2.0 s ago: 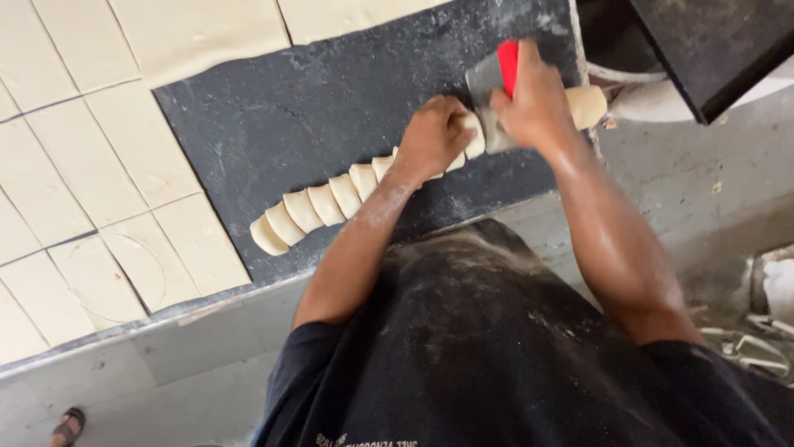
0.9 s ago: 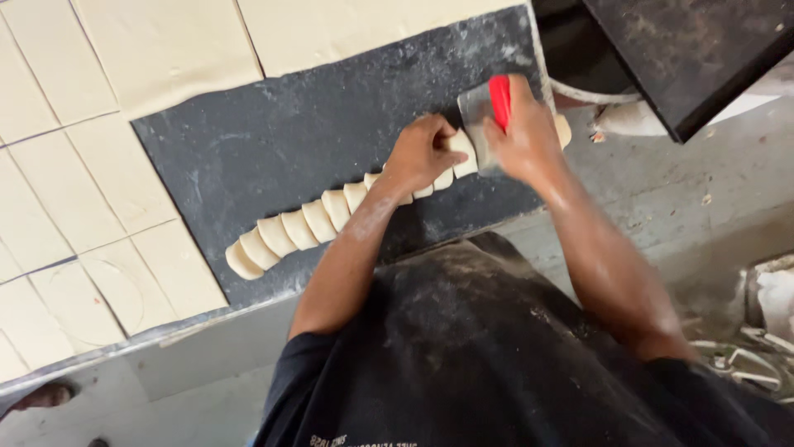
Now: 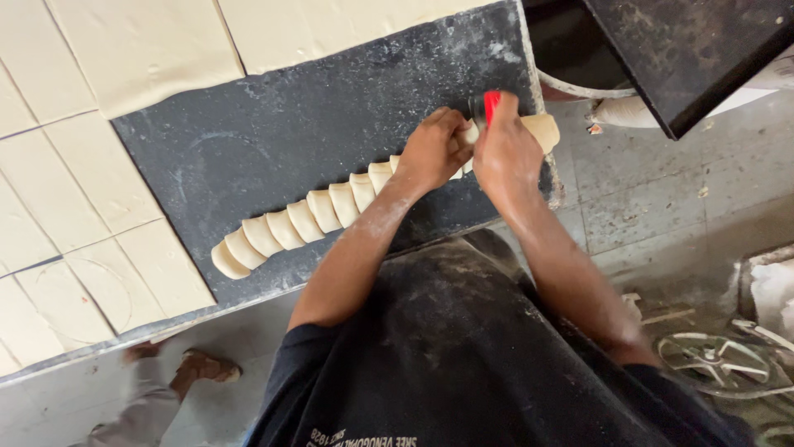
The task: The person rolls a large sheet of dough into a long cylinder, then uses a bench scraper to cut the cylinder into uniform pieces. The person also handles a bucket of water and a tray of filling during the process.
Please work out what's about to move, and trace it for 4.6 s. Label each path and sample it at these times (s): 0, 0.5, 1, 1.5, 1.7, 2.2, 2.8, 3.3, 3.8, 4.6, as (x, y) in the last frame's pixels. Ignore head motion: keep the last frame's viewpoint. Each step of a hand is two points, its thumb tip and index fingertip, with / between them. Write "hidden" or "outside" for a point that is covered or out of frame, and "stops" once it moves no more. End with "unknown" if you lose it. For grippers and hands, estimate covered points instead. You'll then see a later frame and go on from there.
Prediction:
bench scraper with red handle: (488, 112) (544, 124) (527, 134) (512, 101) (551, 131) (594, 151) (559, 163) (535, 147) (506, 111) (559, 140)
rolled dough log: (368, 190) (369, 188) (368, 187) (363, 194) (366, 187) (364, 187) (359, 187) (354, 189) (352, 190) (361, 184)
left hand: (473, 146)/(465, 125) (480, 151)/(486, 108) (493, 149)/(486, 121) (485, 151)/(480, 130) (487, 154)/(486, 118) (501, 168)/(514, 118) (495, 182)/(498, 128) (499, 157)/(494, 134) (488, 154)/(490, 134) (519, 158)/(519, 125)
right hand: (483, 121)/(506, 85) (543, 129)/(570, 103) (528, 138)/(556, 106) (511, 101)/(534, 63) (563, 133)/(591, 98) (599, 153)/(628, 128) (565, 161)/(591, 136) (537, 151)/(566, 118) (505, 130)/(530, 93) (559, 146)/(591, 102)

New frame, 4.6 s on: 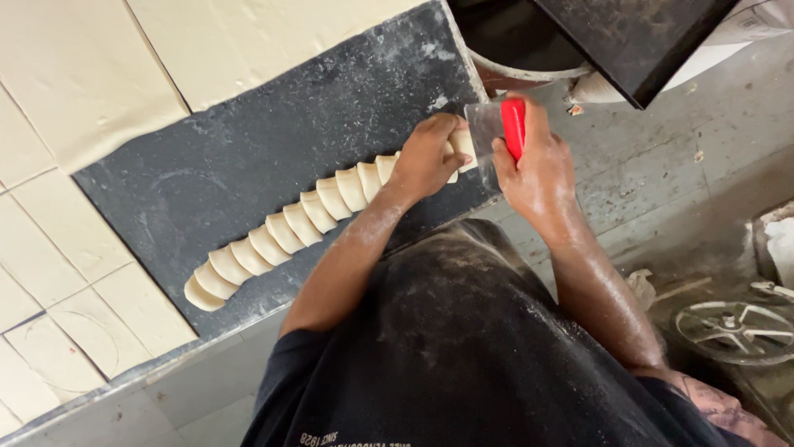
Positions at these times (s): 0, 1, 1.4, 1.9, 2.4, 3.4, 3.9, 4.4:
bench scraper with red handle: (495, 137) (482, 122) (596, 127) (553, 135) (515, 130) (551, 113) (495, 107) (494, 141)
rolled dough log: (335, 199) (334, 201) (340, 198) (341, 199) (339, 197) (315, 183) stops
small dough scrap: hidden hidden hidden hidden hidden (473, 127) (375, 135) outside
left hand: (471, 157)/(464, 125) (465, 151)/(453, 133) (480, 146)/(473, 104) (486, 154)/(489, 134) (485, 149)/(476, 129) (484, 130)/(475, 109) (379, 130)/(381, 104) outside
right hand: (497, 142)/(518, 96) (479, 130)/(498, 94) (592, 126)/(617, 105) (554, 138)/(575, 110) (512, 137)/(534, 101) (560, 109)/(557, 82) (502, 102)/(509, 82) (509, 134)/(511, 110)

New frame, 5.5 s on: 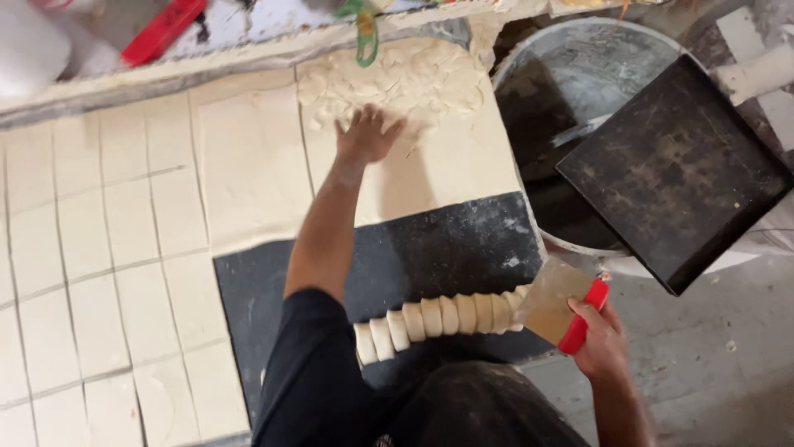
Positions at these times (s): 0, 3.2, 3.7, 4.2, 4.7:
bench scraper with red handle: (562, 305) (222, 289) stops
left hand: (402, 126)/(381, 101) (301, 375)/(295, 359) (307, 354)/(305, 341) (316, 353)/(314, 337) (306, 366)/(306, 351)
right hand: (576, 302)/(574, 286) outside (442, 57)/(448, 60) (316, 47)/(313, 65) (422, 170)/(452, 132)

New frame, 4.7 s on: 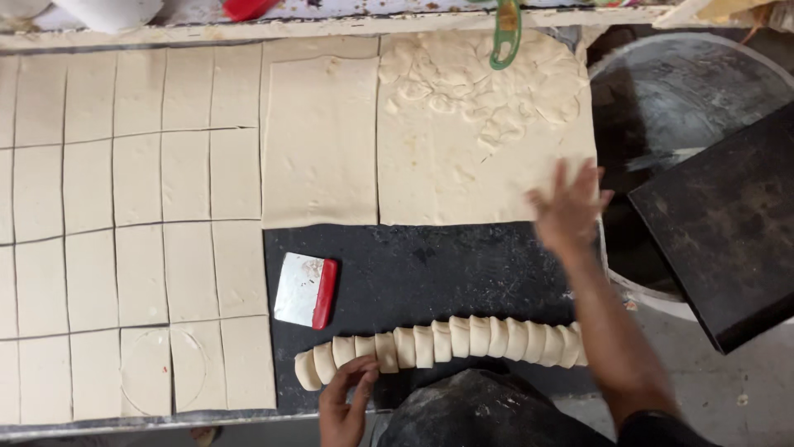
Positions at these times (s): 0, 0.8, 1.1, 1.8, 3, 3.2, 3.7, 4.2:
left hand: (372, 374)/(371, 359) (347, 386)/(346, 371) (368, 367)/(365, 350) (443, 290)/(443, 269) (442, 204)/(413, 161) (442, 205)/(414, 162) (443, 205)/(416, 163) (450, 247)/(428, 202)
right hand: (518, 194)/(554, 159) (391, 66)/(407, 40) (388, 121)/(404, 80) (590, 168)/(637, 150) (434, 70)/(436, 40) (493, 63)/(505, 36) (539, 107)/(556, 73) (546, 202)/(569, 167)

